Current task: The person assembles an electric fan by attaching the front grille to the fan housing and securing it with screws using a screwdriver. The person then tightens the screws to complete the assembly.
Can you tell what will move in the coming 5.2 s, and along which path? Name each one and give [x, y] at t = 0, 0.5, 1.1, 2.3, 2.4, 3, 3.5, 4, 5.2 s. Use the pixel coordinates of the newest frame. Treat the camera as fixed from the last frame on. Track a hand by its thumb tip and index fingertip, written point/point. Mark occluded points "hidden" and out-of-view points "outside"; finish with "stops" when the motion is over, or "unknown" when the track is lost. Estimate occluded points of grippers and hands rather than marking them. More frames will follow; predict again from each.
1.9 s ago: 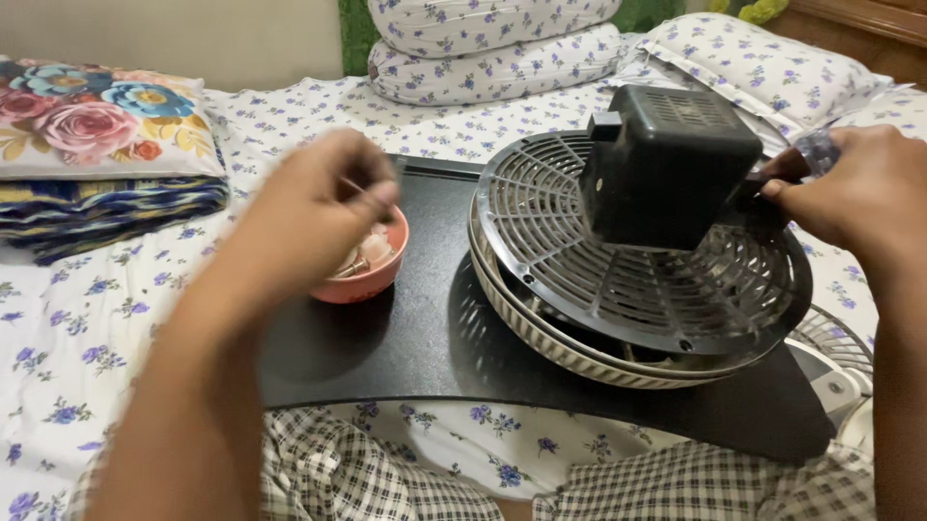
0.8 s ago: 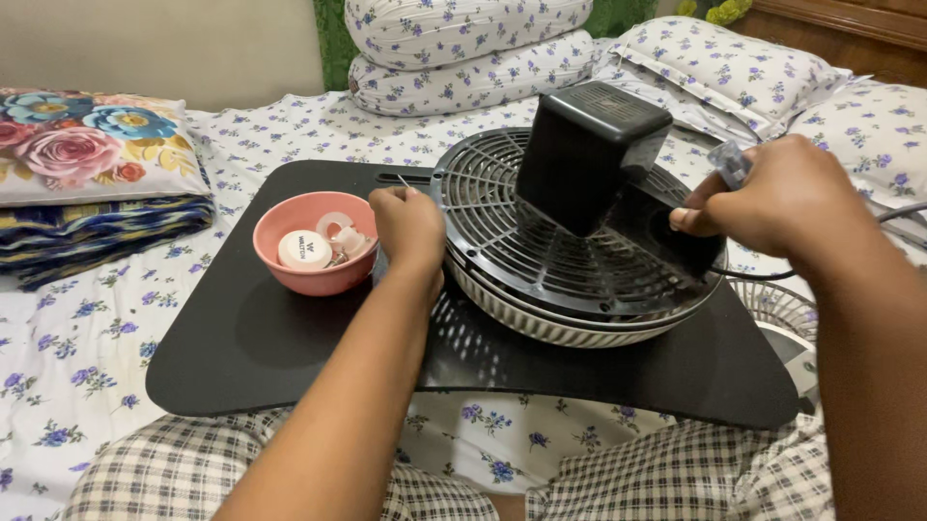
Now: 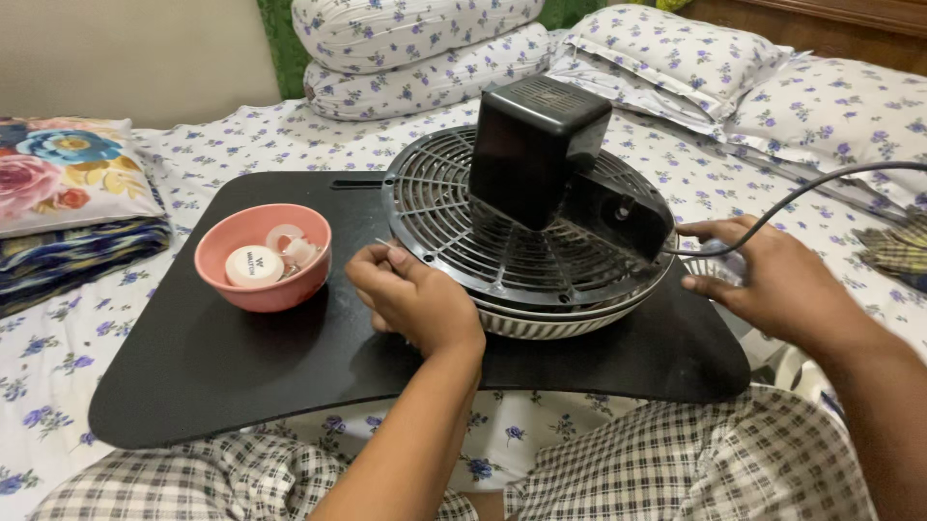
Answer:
black fan grille with motor housing: [533, 200] [526, 198] [525, 198] [522, 179] [527, 178] [519, 192] [521, 194] [522, 193] [528, 192]
white round fan grille: [533, 323] [528, 319] [521, 318] [507, 306] [508, 302] [507, 309] stops
red screwdriver with clear handle: [741, 226] [703, 262] [694, 225] [613, 152] [621, 154] [610, 188] [612, 187] [613, 182] [629, 187]
thin metal screw: [385, 243] [355, 220] [346, 177] [556, 334] [556, 335] [551, 332] [553, 333] [552, 332] hidden
left hand: [391, 253]/[385, 250] [365, 230]/[358, 230] [353, 188]/[345, 186] [539, 332]/[547, 313] [537, 334]/[548, 316] [535, 328]/[545, 315] [536, 331]/[547, 314] [536, 326]/[546, 312] [513, 329]/[537, 309]
right hand: [682, 280]/[685, 231] [668, 277]/[672, 255] [643, 244]/[673, 234] [590, 187]/[661, 194] [599, 197]/[669, 199] [586, 222]/[652, 211] [592, 226]/[661, 222] [588, 221]/[661, 216] [593, 223]/[663, 226]

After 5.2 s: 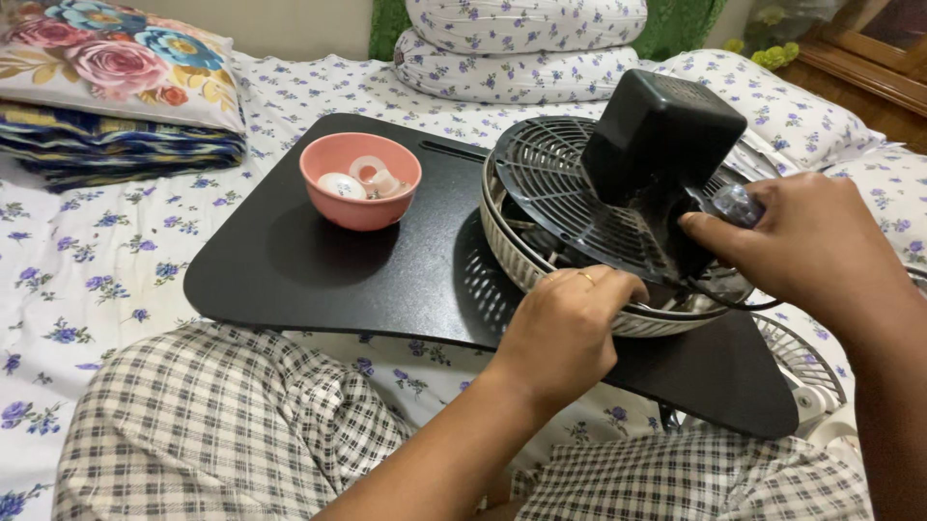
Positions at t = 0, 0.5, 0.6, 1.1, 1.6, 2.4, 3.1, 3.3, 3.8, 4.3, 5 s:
black fan grille with motor housing: [630, 188] [649, 183] [647, 183] [628, 185] stops
red screwdriver with clear handle: [739, 205] [789, 196] [783, 194] [734, 203] [723, 210] [730, 194] [725, 198] [721, 203] [720, 214] [741, 196] [727, 212]
left hand: [601, 308]/[634, 293] [599, 303]/[632, 296] [599, 305]/[633, 297] [606, 302]/[637, 298] [605, 302]/[639, 299] [607, 303]/[639, 298] [624, 305]/[639, 296] stops
right hand: [691, 232]/[761, 253] [737, 209]/[790, 233] [731, 205]/[780, 231] [700, 220]/[762, 243] [684, 225]/[745, 243] [693, 213]/[760, 251] [688, 220]/[755, 251] [690, 230]/[756, 255] [683, 228]/[763, 264] [699, 218]/[766, 266] [687, 229]/[768, 266]

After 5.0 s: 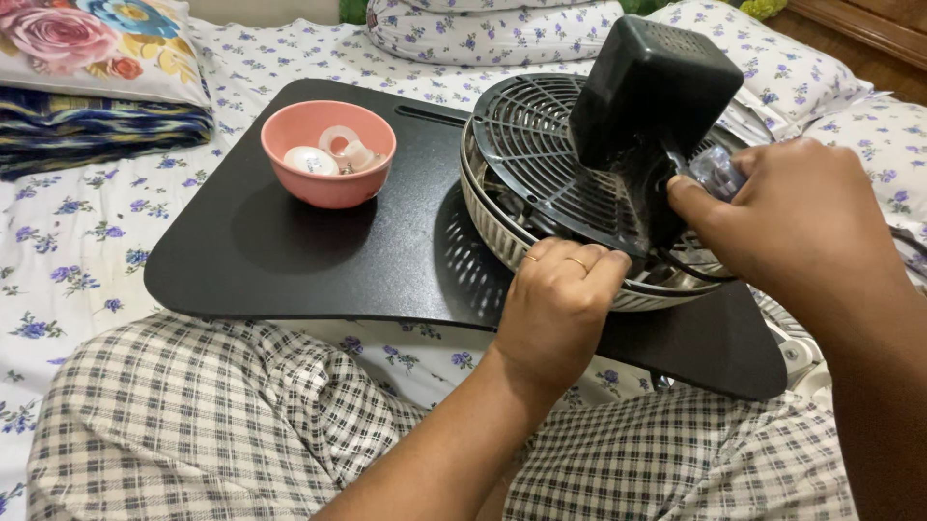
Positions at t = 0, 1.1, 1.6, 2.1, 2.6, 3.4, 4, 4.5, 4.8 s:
black fan grille with motor housing: [611, 153] [631, 151] [627, 156] [631, 156] [631, 156] [626, 136] [619, 139] stops
white round fan grille: [577, 269] [603, 271] [603, 271] [618, 283] [622, 286] [596, 268] [589, 264] stops
red screwdriver with clear handle: [716, 172] [839, 209] [834, 215] [806, 303] [760, 300] [770, 199] [761, 196] stops
left hand: [609, 275]/[620, 264] [661, 268]/[659, 209] [640, 268]/[630, 222] [615, 253]/[578, 249] [620, 243]/[583, 239] [628, 275]/[589, 273] [623, 267]/[588, 264] stops
right hand: [674, 193]/[757, 226] [748, 225]/[761, 226] [777, 215]/[773, 209] [754, 258]/[772, 270] [696, 287]/[710, 277] [680, 184]/[709, 207] [674, 187]/[706, 206] [668, 203]/[703, 224] [666, 203]/[701, 223]

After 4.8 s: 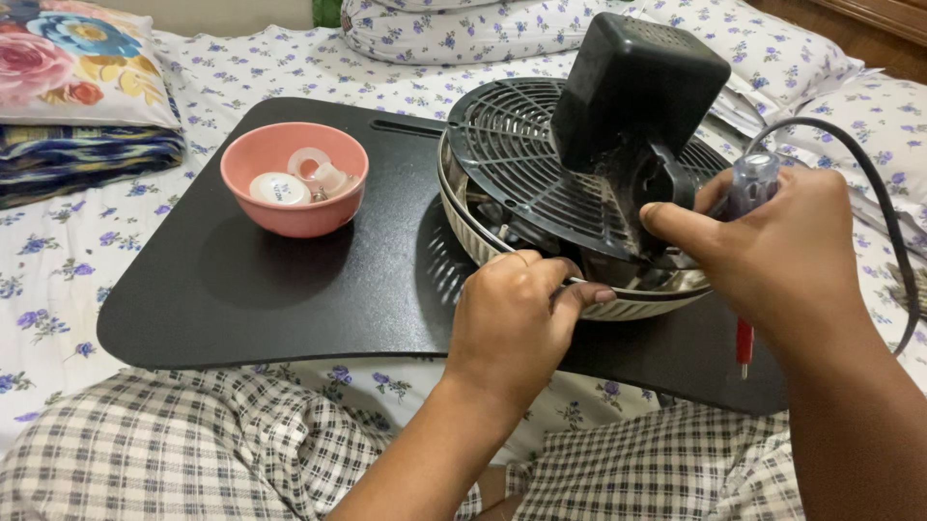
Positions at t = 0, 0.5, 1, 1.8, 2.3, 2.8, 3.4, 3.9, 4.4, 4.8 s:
black fan grille with motor housing: [597, 156] [595, 152] [599, 157] [573, 131] [571, 134] [579, 134] [573, 137] [586, 137] [596, 104] [596, 104]
white round fan grille: [574, 287] [571, 282] [571, 292] [554, 261] [557, 263] [562, 260] [567, 259] stops
red screwdriver with clear handle: [750, 211] [745, 209] [739, 223] [695, 176] [711, 183] [716, 185] [711, 201] [802, 262] [767, 280] [761, 283]
thin metal screw: hidden hidden hidden hidden hidden hidden hidden hidden [728, 211] [705, 207]
left hand: [607, 289]/[573, 285] [601, 283]/[569, 273] [461, 204]/[453, 228] [443, 169]/[426, 185] [489, 196]/[469, 186] [588, 263]/[571, 251] [594, 241]/[594, 217] [593, 234]/[602, 219] [679, 184]/[663, 159] [738, 218]/[758, 187]
right hand: [653, 217]/[692, 238] [650, 209]/[687, 231] [649, 216]/[685, 230] [613, 182]/[646, 191] [630, 188]/[665, 205] [630, 189]/[666, 203] [621, 195]/[657, 222] [722, 217]/[729, 261] [804, 134]/[695, 164] [814, 120]/[716, 180]

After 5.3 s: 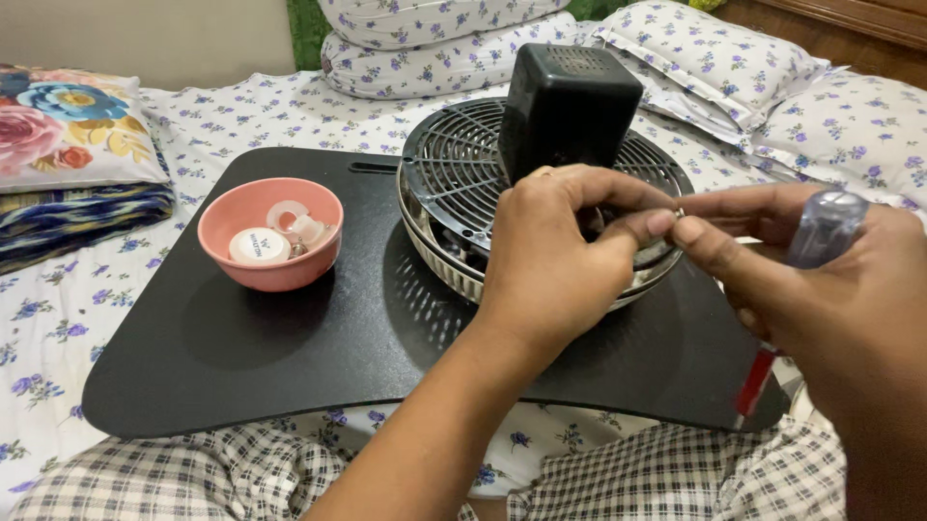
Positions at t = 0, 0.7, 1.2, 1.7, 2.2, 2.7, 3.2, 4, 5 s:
black fan grille with motor housing: [547, 156] [554, 162] [557, 168] [545, 174] [540, 177] stops
red screwdriver with clear handle: [800, 275] [770, 293] [809, 243] [709, 266] [673, 254] [701, 270] [684, 263] [741, 191] [715, 176]
thin metal screw: [678, 214] hidden hidden [616, 258] [589, 279] [595, 276] [588, 275] stops
left hand: [661, 212]/[658, 198] [631, 284]/[616, 178] [641, 245]/[620, 188] [631, 228]/[618, 184] [628, 227]/[618, 183] [626, 229]/[620, 185] [627, 229]/[616, 187] [628, 231]/[622, 199] [630, 232]/[627, 211]
right hand: [685, 225]/[692, 210] [745, 197]/[734, 215] [752, 167]/[755, 174] [635, 261]/[647, 254] [608, 273]/[634, 274] [617, 267]/[626, 265] [621, 285]/[614, 269] [804, 148]/[759, 151] [844, 96]/[765, 123]

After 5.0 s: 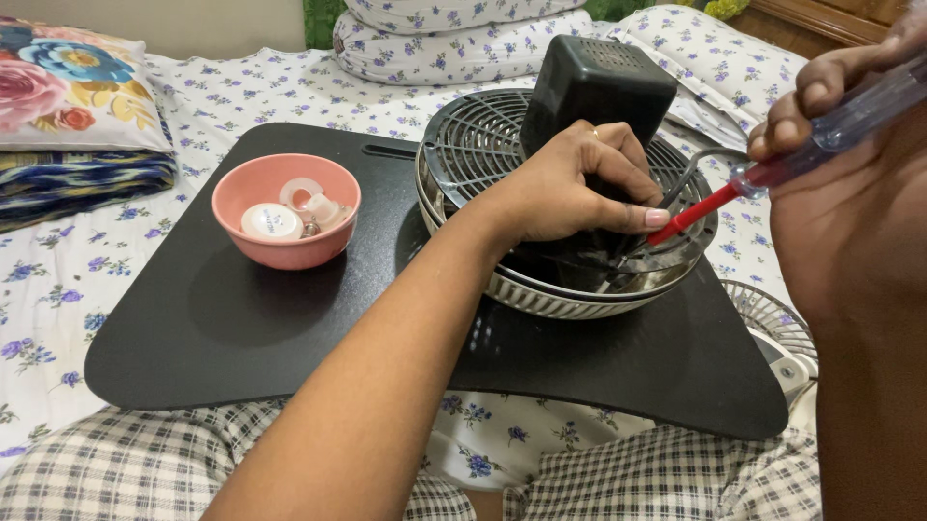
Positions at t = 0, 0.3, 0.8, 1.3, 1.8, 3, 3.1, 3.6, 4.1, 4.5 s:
red screwdriver with clear handle: [760, 175] [758, 174] [754, 163] [750, 149] [757, 151] [738, 141] [737, 138] [740, 136] [741, 140] [724, 152]
right hand: [908, 99]/[820, 123] [925, 92]/[830, 122] outside/[824, 96] outside/[813, 104] [882, 30]/[879, 7] [843, 22]/[819, 12] [889, 16]/[801, 58] outside/[778, 89] outside/[792, 39] outside/[772, 20]

